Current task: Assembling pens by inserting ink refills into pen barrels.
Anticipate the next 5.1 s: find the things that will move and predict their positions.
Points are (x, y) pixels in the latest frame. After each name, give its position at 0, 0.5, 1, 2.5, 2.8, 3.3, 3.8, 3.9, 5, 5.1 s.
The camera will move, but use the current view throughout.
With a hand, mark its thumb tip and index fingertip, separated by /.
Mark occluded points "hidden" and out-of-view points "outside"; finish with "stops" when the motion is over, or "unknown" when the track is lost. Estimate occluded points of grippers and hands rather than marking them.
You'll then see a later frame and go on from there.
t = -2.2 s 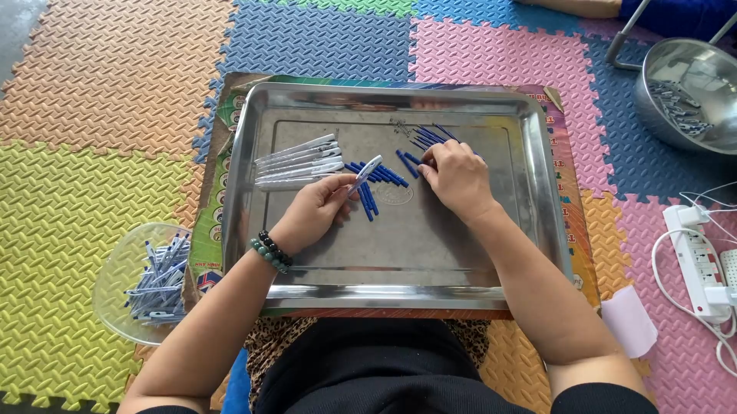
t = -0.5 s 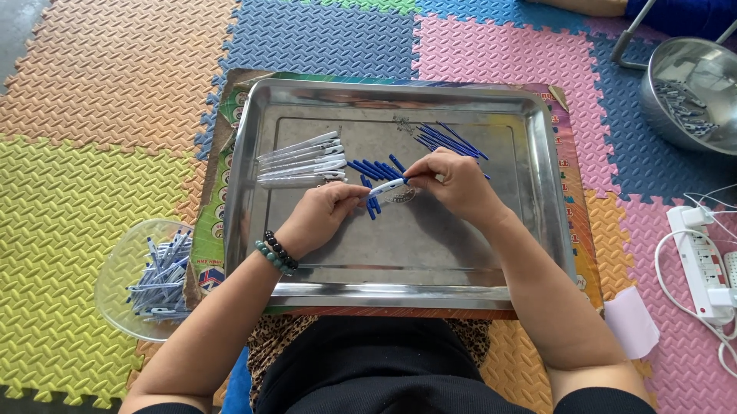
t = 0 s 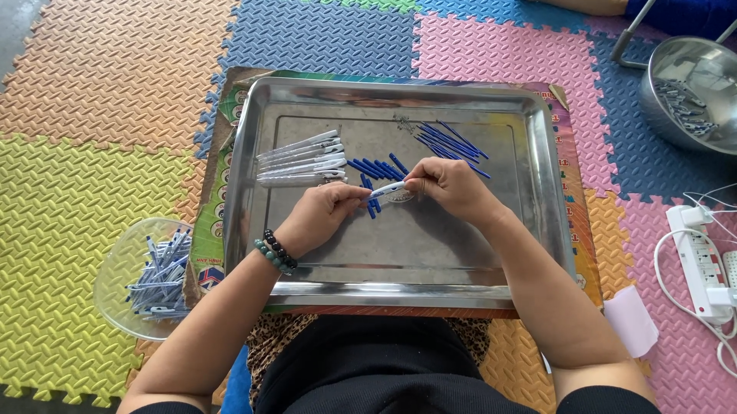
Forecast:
white pen barrel: (377, 192) (377, 196) (217, 176) hidden hidden hidden hidden hidden hidden hidden
white pen barrel: (299, 183) (299, 183) (299, 183) (366, 165) (376, 176) (366, 164) (364, 173) (363, 174) (370, 172) (366, 165)
thin blue ink refill: hidden hidden hidden hidden hidden (444, 157) (443, 154) (436, 148) (394, 152) hidden
left hand: (355, 201)/(370, 191) (357, 204)/(371, 196) (199, 199)/(209, 180) (352, 177)/(359, 170) (361, 187)/(369, 177) (360, 184)/(370, 170) (352, 189)/(362, 169) (351, 191)/(361, 172) (358, 187)/(370, 170) (357, 184)/(367, 167)
right hand: (407, 182)/(406, 187) (403, 187)/(406, 185) (420, 155)/(419, 149) (417, 151)/(419, 150) (414, 158)/(414, 156) (450, 155)/(450, 152) (462, 160)/(464, 161) (450, 150)/(450, 145) (424, 141)/(414, 133) (419, 161)/(420, 154)

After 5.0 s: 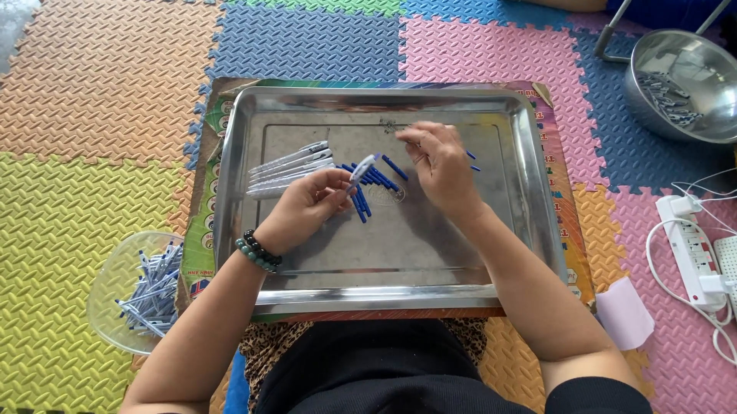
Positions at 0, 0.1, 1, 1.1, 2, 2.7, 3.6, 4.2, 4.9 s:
white pen barrel: (355, 177) (351, 171) (353, 186) (353, 185) (352, 185) (359, 190) (359, 191) (358, 193) (129, 278)
short blue pen plunger: (395, 168) (395, 168) (391, 144) (393, 148) (390, 167) (387, 181) hidden hidden hidden
left hand: (345, 192)/(356, 175) (344, 190)/(354, 172) (347, 201)/(357, 186) (347, 201)/(357, 186) (339, 196)/(350, 178) (340, 199)/(353, 185) (341, 200)/(353, 188) (342, 201)/(355, 191) (117, 282)/(116, 273)
right hand: (408, 144)/(398, 137) (406, 164)/(406, 157) (396, 155)/(394, 150) (403, 154)/(400, 151) (407, 159)/(403, 157) (390, 178)/(388, 178) (390, 176)/(388, 188) (391, 182)/(389, 184) (392, 140)/(392, 127)

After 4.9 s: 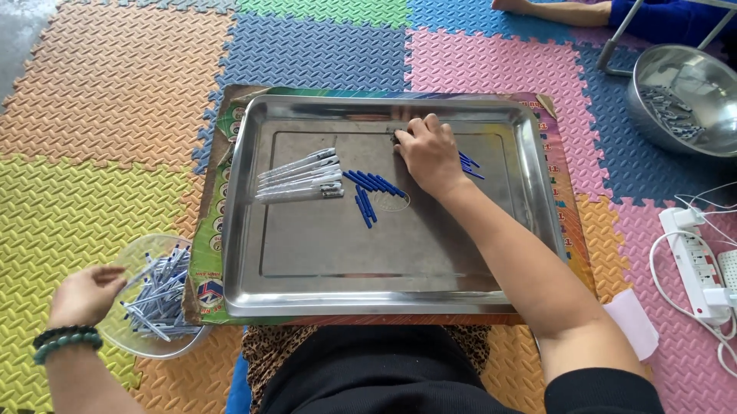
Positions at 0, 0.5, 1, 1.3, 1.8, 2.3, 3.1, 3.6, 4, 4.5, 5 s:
white pen barrel: hidden (305, 187) (323, 177) (362, 185) (366, 191) (364, 190) (360, 176) (357, 180) (357, 182) (368, 190) (354, 187)
thin blue ink refill: hidden hidden hidden hidden hidden hidden (437, 162) (406, 160) (404, 163) (391, 173) hidden
small metal spring: hidden hidden (408, 156) (394, 167) (391, 177) (388, 173) hidden hidden hidden hidden hidden
left hand: (126, 281)/(125, 272) (295, 200)/(302, 185) (313, 191)/(316, 175) (354, 199)/(360, 184) (357, 204)/(360, 188) (354, 204)/(358, 189) (359, 197)/(360, 180) (354, 197)/(354, 181) (354, 198)/(355, 181) (360, 208)/(365, 192) (354, 199)/(357, 186)
right hand: (399, 148)/(399, 134) (401, 151)/(406, 149) (413, 160)/(414, 158) (401, 172)/(401, 167) (400, 180)/(397, 176) (393, 184)/(389, 175) (452, 168)/(454, 165) (430, 160)/(427, 158) (428, 160)/(426, 156) (397, 166)/(386, 162) (408, 194)/(397, 175)

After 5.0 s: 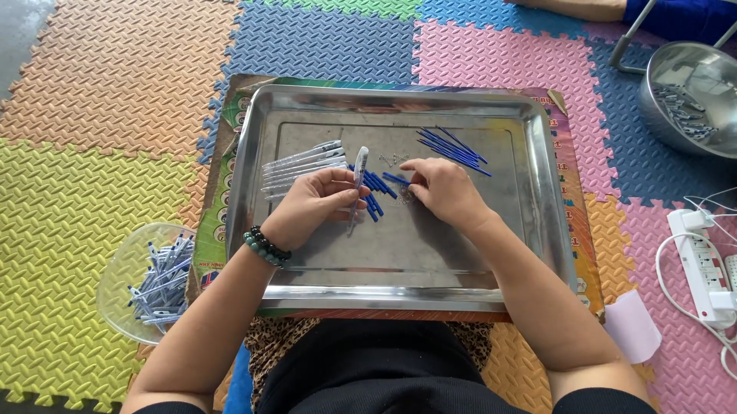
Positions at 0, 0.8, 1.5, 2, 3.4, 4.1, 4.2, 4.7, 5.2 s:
white pen barrel: (358, 182) (362, 181) (370, 190) (369, 190) (372, 196) (137, 241) (139, 255) hidden hidden
white pen barrel: hidden hidden hidden hidden hidden (307, 190) (307, 190) (309, 190) (362, 183)
left hand: (357, 194)/(361, 181) (358, 195)/(362, 177) (356, 198)/(366, 185) (354, 196)/(364, 186) (359, 203)/(367, 195) (133, 256)/(135, 247) (134, 268)/(133, 262) (299, 196)/(302, 189) (346, 196)/(350, 185)
right hand: (412, 189)/(402, 170) (411, 169)/(404, 162) (401, 180)/(399, 176) (405, 184)/(403, 176) (397, 193)/(400, 189) (417, 168)/(419, 169) (417, 166)/(419, 166) (428, 171)/(428, 169) (407, 170)/(405, 164)

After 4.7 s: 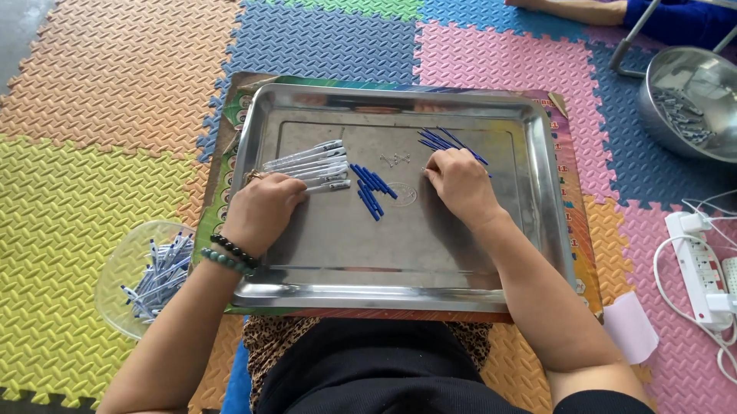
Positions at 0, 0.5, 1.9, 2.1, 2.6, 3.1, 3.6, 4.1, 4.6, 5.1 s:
white pen barrel: (311, 189) (364, 182) (362, 179) (363, 180) (367, 184) (355, 169) (356, 174) (361, 184) (367, 187) (367, 187)
thin blue ink refill: hidden hidden (440, 158) (426, 161) (406, 168) hidden hidden hidden hidden hidden
small metal spring: (423, 171) (401, 166) hidden hidden hidden hidden hidden hidden hidden hidden
left hand: (301, 195)/(304, 188) (347, 195)/(352, 184) (347, 197)/(351, 181) (346, 198)/(351, 181) (349, 201)/(353, 188) (358, 197)/(355, 181) (343, 195)/(346, 178) (342, 196)/(349, 182) (346, 196)/(354, 188) (347, 196)/(355, 189)
right hand: (430, 171)/(429, 169) (409, 170)/(407, 163) (462, 162)/(466, 158) (435, 156)/(435, 154) (422, 160)/(422, 156) (407, 169)/(401, 163) (408, 170)/(410, 167) (418, 165)/(414, 160) (412, 173)/(416, 170) (416, 175)/(414, 170)

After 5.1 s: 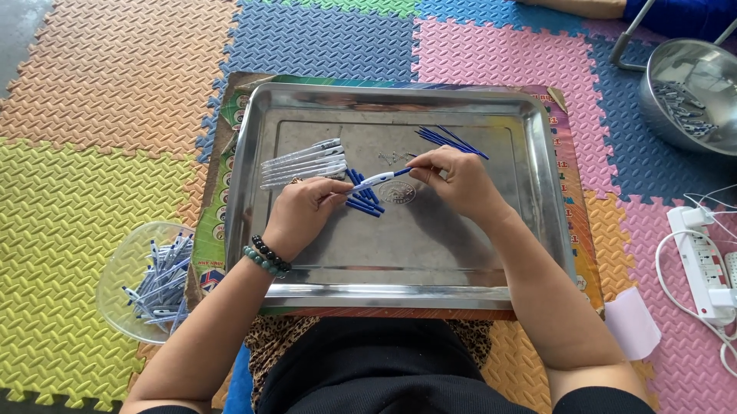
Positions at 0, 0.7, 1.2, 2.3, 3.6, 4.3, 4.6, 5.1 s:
white pen barrel: hidden hidden hidden (304, 181) (358, 186) (359, 184) (352, 182) (356, 187)
thin blue ink refill: hidden hidden hidden (467, 171) (467, 171) (438, 170) (414, 154) (396, 172)
left hand: (343, 195)/(352, 188) (344, 197)/(353, 195) (344, 198)/(354, 195) (125, 225)/(114, 212) (344, 196)/(351, 188) (352, 198)/(359, 186) (340, 194)/(344, 181) (341, 199)/(347, 188)
right hand: (413, 173)/(410, 167) (401, 183)/(398, 180) (401, 184)/(399, 184) (397, 177)/(395, 176) (396, 170)/(396, 167) (452, 172)/(453, 165) (431, 158)/(429, 155) (417, 164)/(415, 159)

